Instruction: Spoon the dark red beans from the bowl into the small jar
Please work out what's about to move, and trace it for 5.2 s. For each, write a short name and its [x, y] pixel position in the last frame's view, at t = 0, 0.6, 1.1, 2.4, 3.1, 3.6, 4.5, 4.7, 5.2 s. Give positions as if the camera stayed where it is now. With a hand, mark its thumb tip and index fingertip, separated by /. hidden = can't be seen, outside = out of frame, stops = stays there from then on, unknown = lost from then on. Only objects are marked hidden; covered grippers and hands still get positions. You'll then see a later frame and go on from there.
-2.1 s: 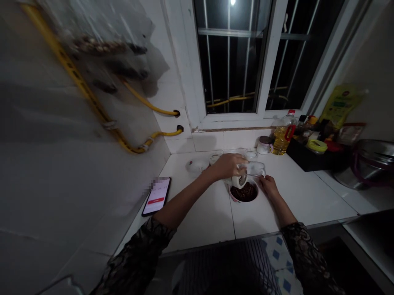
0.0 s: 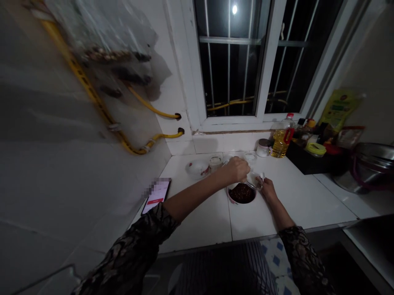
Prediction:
small glass jar with cream flip lid: [252, 179] [235, 177] [214, 170] [221, 183] [220, 181] [220, 183] [220, 181] [221, 180] [222, 178]
small white plastic spoon: hidden [263, 175] [262, 176] [255, 178] [263, 174] [261, 175] [260, 176] [259, 177] [263, 176]
left hand: [245, 172]/[242, 171] [236, 165]/[240, 163] [210, 157]/[214, 156] [225, 166]/[229, 169] [214, 176]/[217, 171] [214, 164]/[217, 168] [218, 193]/[218, 173] [220, 189]/[220, 173] [213, 188]/[213, 175]

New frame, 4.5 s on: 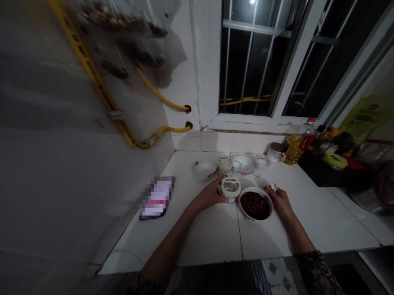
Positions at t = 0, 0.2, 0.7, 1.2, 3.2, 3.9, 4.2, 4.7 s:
small white plastic spoon: [274, 188] [273, 188] [277, 187] [280, 184] [273, 181] [262, 171] [259, 180] [259, 189]
left hand: [229, 203]/[228, 179] [230, 198]/[230, 179] [222, 196]/[221, 181] [213, 182]/[218, 176] [224, 197]/[229, 192] [244, 215]/[242, 206] [244, 214]/[242, 205] [246, 215]/[243, 202]
right hand: [266, 187]/[263, 190] [266, 187]/[263, 190] [268, 187]/[267, 187] [269, 184]/[273, 178] [271, 182]/[267, 190] [267, 172]/[268, 172] [267, 177]/[265, 179] [260, 181]/[261, 187]

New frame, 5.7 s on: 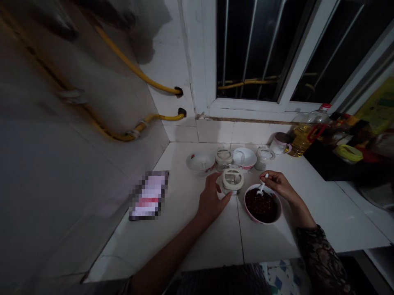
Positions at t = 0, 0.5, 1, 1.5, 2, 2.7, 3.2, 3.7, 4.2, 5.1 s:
small white plastic spoon: [263, 185] [263, 185] [263, 186] [261, 187] [263, 185] [259, 189] [257, 188] [257, 190] [259, 189] [258, 193]
left hand: [230, 193]/[225, 179] [231, 189]/[226, 170] [241, 211]/[244, 196] [249, 216]/[252, 208] [251, 218]/[251, 209] [252, 218]/[251, 210] [252, 219]/[251, 210] [252, 219]/[250, 210] [252, 218]/[250, 210] [252, 226]/[249, 217]

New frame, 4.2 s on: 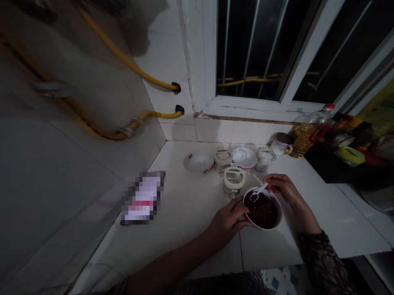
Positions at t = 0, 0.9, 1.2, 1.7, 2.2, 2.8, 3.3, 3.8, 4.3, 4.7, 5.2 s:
white bowl of dark red beans: [262, 208] [262, 215] [260, 217] [257, 217] stops
small white plastic spoon: [259, 192] [259, 196] [257, 197] [256, 196] [256, 195] [256, 193] [242, 177] [240, 174] [242, 171] [243, 171] [239, 174]
left hand: [252, 223]/[250, 214] [252, 232]/[249, 222] [249, 234]/[247, 222] [246, 234]/[243, 223] stops
right hand: [266, 181]/[264, 183] [263, 183]/[262, 186] [262, 184]/[260, 188] [261, 184]/[260, 187] [262, 184]/[261, 186] [262, 182]/[260, 184] [255, 178]/[248, 177] [252, 177]/[243, 176] [256, 173]/[246, 171] [251, 172]/[246, 171] [247, 172]/[243, 171]

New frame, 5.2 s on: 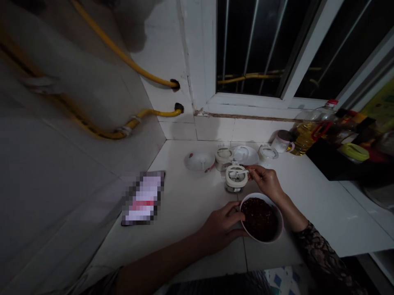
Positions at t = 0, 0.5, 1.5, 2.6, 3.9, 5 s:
small white plastic spoon: [241, 172] [260, 187] [258, 198] [251, 169] [257, 198] [256, 199]
right hand: [250, 170]/[245, 170] [270, 175]/[268, 178] [262, 186]/[261, 192] [264, 166]/[260, 168] [260, 186]/[261, 193] [259, 188]/[262, 189]

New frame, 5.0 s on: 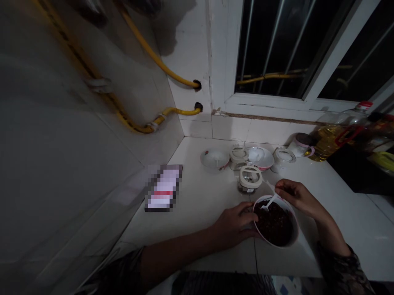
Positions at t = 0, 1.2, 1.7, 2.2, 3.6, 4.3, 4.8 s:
small white plastic spoon: [270, 202] [271, 205] [272, 202] [267, 172] [271, 199] [272, 200] [270, 170]
right hand: [274, 192]/[276, 193] [274, 191]/[286, 201] [278, 186]/[287, 196] [281, 168]/[281, 180] [275, 187]/[286, 200] [279, 185]/[287, 196] [286, 165]/[284, 179]

